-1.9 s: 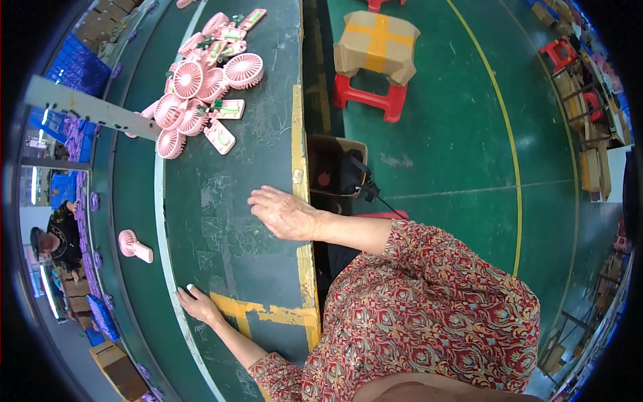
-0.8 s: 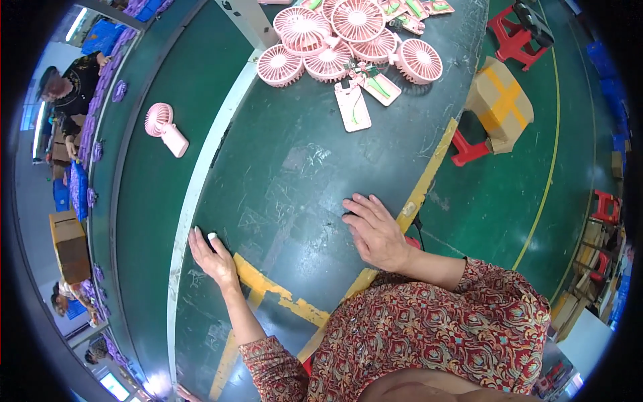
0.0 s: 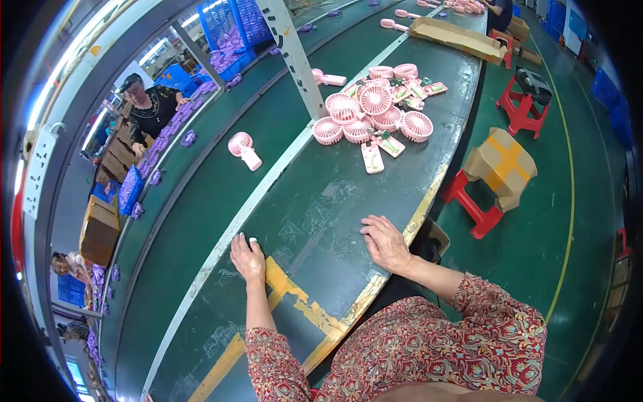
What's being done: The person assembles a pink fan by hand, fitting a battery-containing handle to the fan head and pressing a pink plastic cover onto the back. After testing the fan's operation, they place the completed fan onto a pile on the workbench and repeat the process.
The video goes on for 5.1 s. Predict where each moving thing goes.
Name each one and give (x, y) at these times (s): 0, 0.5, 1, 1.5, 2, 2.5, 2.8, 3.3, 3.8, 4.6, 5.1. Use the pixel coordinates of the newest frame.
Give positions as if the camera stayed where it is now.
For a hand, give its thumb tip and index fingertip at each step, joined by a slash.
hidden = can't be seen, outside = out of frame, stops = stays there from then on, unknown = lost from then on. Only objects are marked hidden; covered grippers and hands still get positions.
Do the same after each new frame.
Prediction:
pink handheld fan with wired battery handle: (344, 110) (346, 108) (300, 240) (299, 275) (302, 280) (306, 287) (295, 288) (299, 287) (291, 300) (278, 306) (296, 299)
pink handheld fan with wired battery handle: (415, 127) (412, 127) (350, 208) (341, 222) (338, 221) (327, 216) (344, 182) (376, 155) (359, 168) stops
left hand: (252, 242)/(241, 235) (261, 257)/(248, 251) (262, 264)/(254, 257) (309, 277)/(285, 258) (320, 283)/(290, 267) (322, 301)/(295, 287) (306, 310)/(284, 297) (318, 299)/(286, 279) (301, 308)/(276, 301) (271, 304)/(260, 293) (284, 297)/(274, 281)
right hand: (369, 237)/(366, 230) (364, 138)/(368, 134) (324, 270)/(314, 256) (342, 224)/(350, 195) (336, 217)/(331, 210) (334, 199)/(317, 199) (356, 166)/(343, 163) (369, 158)/(378, 146) (337, 279)/(320, 261) (325, 263)/(327, 273) (330, 315)/(332, 315)

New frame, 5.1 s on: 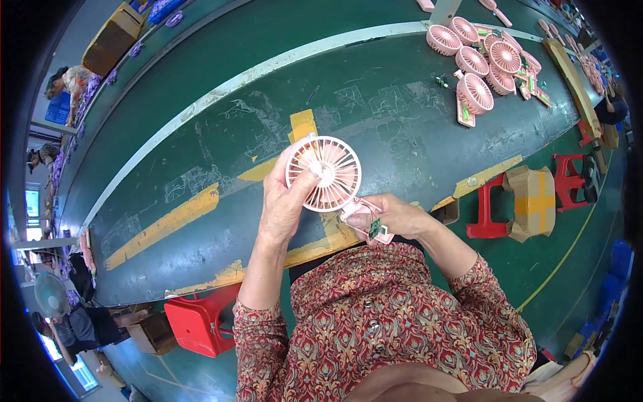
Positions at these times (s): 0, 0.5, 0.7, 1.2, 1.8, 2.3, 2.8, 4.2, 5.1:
left hand: (316, 168)/(309, 141) (318, 178)/(305, 150) (320, 179)/(305, 151) (354, 216)/(353, 194) (347, 205)/(346, 194) (328, 210)/(328, 205) (335, 213)/(335, 206) (344, 226)/(349, 203) (345, 227)/(350, 209)
right hand: (348, 219)/(344, 219) (352, 222)/(347, 224) (350, 220)/(346, 221) (354, 207)/(346, 201) (351, 196)/(349, 204) (360, 182)/(341, 196) (359, 189)/(343, 197) (353, 213)/(338, 200) (355, 211)/(341, 198)

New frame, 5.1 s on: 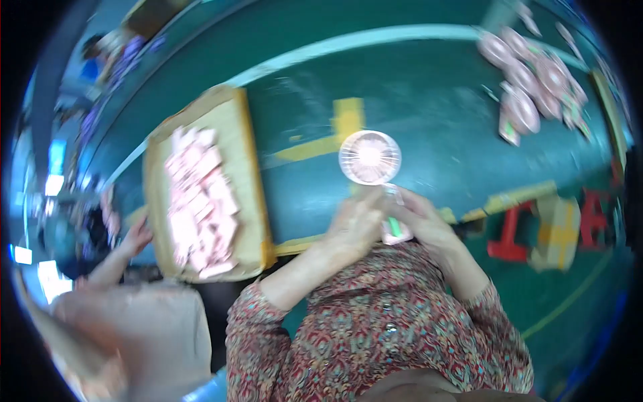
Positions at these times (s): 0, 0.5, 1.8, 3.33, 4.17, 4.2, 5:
pink handheld fan with wired battery handle: (374, 171) (374, 174) (390, 169) (388, 174) (418, 178) (418, 178) (362, 15)
pink plastic handle cover: hidden hidden (344, 207) (381, 212) (398, 217) (398, 216) (339, 33)
left hand: (378, 218)/(386, 202) (283, 185)/(278, 164) (340, 230)/(323, 205) (384, 241)/(364, 207) (394, 236)/(390, 222) (394, 236)/(389, 222) (338, 43)/(326, 39)
right hand: (390, 205)/(380, 190) (398, 191)/(384, 190) (393, 193)/(380, 190) (382, 211)/(374, 191) (402, 211)/(393, 188) (402, 211)/(393, 189) (489, 137)/(502, 124)

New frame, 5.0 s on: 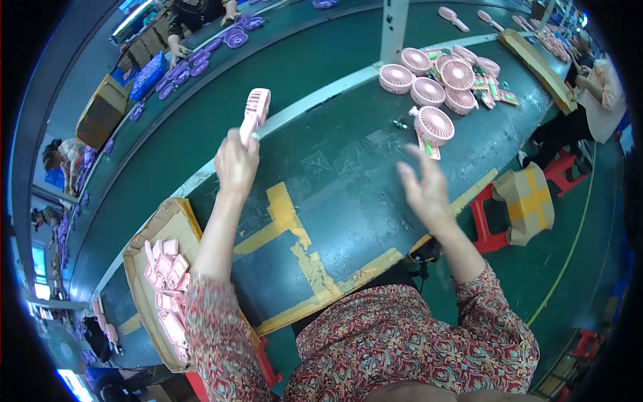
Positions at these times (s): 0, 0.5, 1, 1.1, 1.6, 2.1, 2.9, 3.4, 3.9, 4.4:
pink handheld fan with wired battery handle: (254, 113) (262, 95) (262, 95) (262, 95) (262, 95) (279, 74) (276, 85) stops
pink handheld fan with wired battery handle: (433, 127) (433, 126) (360, 174) (348, 186) (313, 225) (314, 222) (295, 231) (287, 233) (297, 238) (308, 228)
pink plastic handle cover: (247, 131) (267, 111) (267, 111) (267, 111) (267, 111) (276, 91) (269, 98) stops
left hand: (251, 137)/(241, 137) (250, 210)/(223, 182) (198, 282)/(185, 255) (195, 281)/(181, 257) (315, 238)/(291, 206) (312, 233)/(296, 207) (290, 241)/(279, 216) (274, 241)/(270, 221) (289, 243)/(278, 225) (319, 258)/(314, 244)
right hand: (404, 167)/(412, 149) (430, 132)/(447, 112) (368, 199)/(376, 158) (358, 211)/(362, 170) (308, 186)/(302, 149) (283, 105)/(295, 87) (323, 228)/(321, 211) (324, 248)/(321, 256) (324, 267)/(317, 264) (328, 245)/(325, 253)

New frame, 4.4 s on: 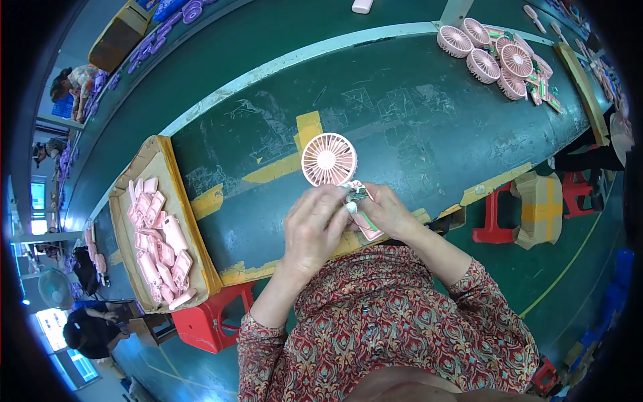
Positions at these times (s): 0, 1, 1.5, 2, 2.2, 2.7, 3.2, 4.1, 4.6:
left hand: (343, 208)/(341, 190) (337, 210)/(335, 205) (337, 209)/(335, 204) (342, 214)/(348, 195) (343, 216)/(351, 196) (343, 212)/(348, 186) (342, 226)/(341, 223) (261, 203)/(247, 189) (176, 233)/(161, 237)
right hand: (351, 194)/(345, 203) (359, 184)/(344, 193) (356, 189)/(345, 195) (356, 198)/(343, 201) (352, 208)/(342, 198) (354, 199)/(342, 203) (354, 191)/(341, 200) (358, 201)/(348, 194) (350, 203)/(338, 194)

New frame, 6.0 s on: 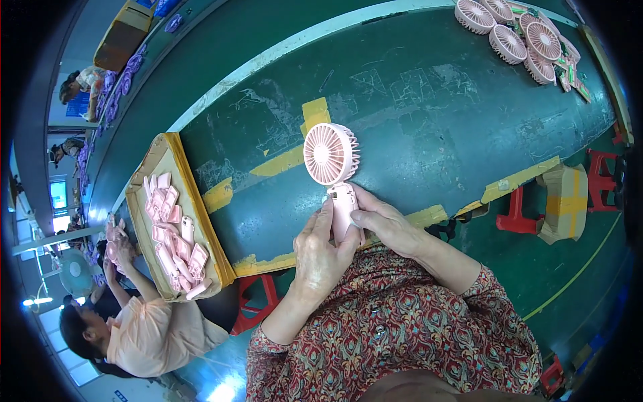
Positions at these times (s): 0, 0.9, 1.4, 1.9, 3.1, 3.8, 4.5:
pink handheld fan with wired battery handle: (335, 171) (371, 151) (393, 157) (416, 138) (408, 112) outside outside
pink plastic handle cover: (344, 211) (362, 199) (374, 208) (385, 187) (388, 159) outside outside
left hand: (353, 226)/(328, 199) (361, 210)/(359, 207) (379, 225)/(365, 205) (384, 213)/(363, 199) (383, 184)/(374, 173) (357, 161)/(360, 157) (351, 158)/(353, 155)
right hand: (355, 213)/(336, 189) (372, 189)/(358, 170) (382, 203)/(369, 174) (389, 190)/(380, 160) (389, 163)/(379, 139) (333, 3)/outside (488, 19)/(500, 20)

